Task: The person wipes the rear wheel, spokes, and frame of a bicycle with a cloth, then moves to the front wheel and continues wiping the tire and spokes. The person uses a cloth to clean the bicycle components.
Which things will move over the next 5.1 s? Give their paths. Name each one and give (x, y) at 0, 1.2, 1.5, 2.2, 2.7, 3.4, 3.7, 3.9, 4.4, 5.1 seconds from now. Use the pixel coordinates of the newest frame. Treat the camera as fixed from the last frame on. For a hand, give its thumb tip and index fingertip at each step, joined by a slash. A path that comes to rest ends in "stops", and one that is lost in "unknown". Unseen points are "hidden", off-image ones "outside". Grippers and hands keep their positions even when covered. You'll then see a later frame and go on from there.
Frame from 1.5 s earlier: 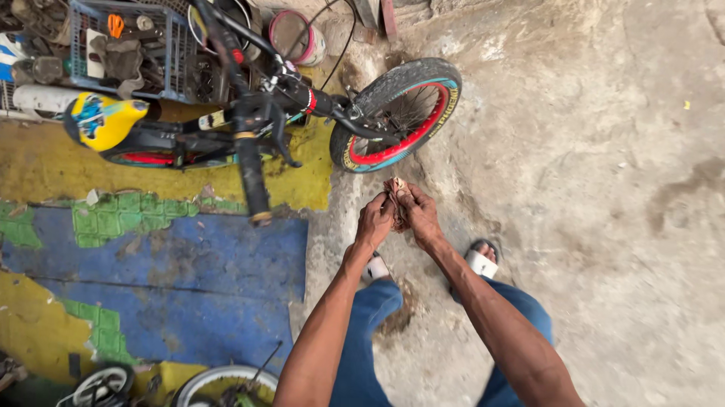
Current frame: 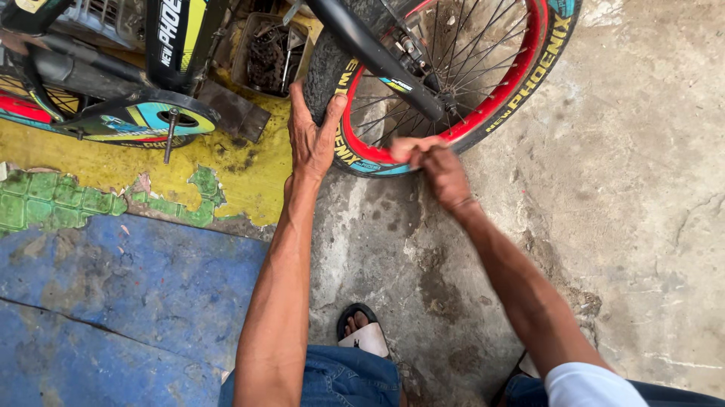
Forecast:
small pinkish cloth: (412, 148) (471, 123) (461, 119) (453, 121) (428, 149) (497, 107) (461, 157) (436, 168) (492, 105) (443, 163)
red-rimmed bicycle front wheel: (442, 66) (440, 67) (441, 64) (440, 62) (436, 78) stops
left hand: (346, 89)/(319, 67) (351, 86)/(321, 62) (364, 129)/(322, 94) (367, 123)/(335, 81) (360, 108)/(330, 55) (355, 110)/(329, 71) (357, 108)/(315, 63) (355, 107)/(333, 75) (357, 105)/(325, 60) (352, 117)/(330, 85)
right hand: (422, 155)/(415, 162) (471, 132)/(464, 123) (446, 130)/(448, 124) (441, 127)/(438, 127) (424, 164)/(421, 160) (515, 77)/(508, 82) (474, 139)/(465, 143) (438, 158)/(437, 156) (501, 94)/(505, 69) (439, 154)/(440, 146)

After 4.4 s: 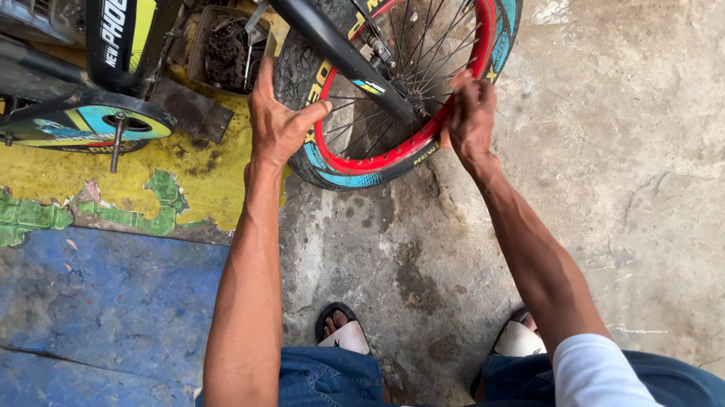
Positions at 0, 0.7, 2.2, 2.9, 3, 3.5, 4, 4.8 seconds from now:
small pinkish cloth: (457, 99) (413, 158) (401, 128) (394, 111) (393, 114) (392, 121) (351, 97) (376, 65)
left hand: (326, 100)/(290, 54) (321, 113)/(297, 80) (324, 135)/(281, 108) stops
right hand: (465, 89)/(467, 64) (409, 150)/(409, 142) (403, 145)/(400, 126) (389, 130)/(386, 100) (393, 123)/(386, 96) (399, 141)/(375, 115) (353, 112)/(343, 72) (380, 89)/(362, 45)

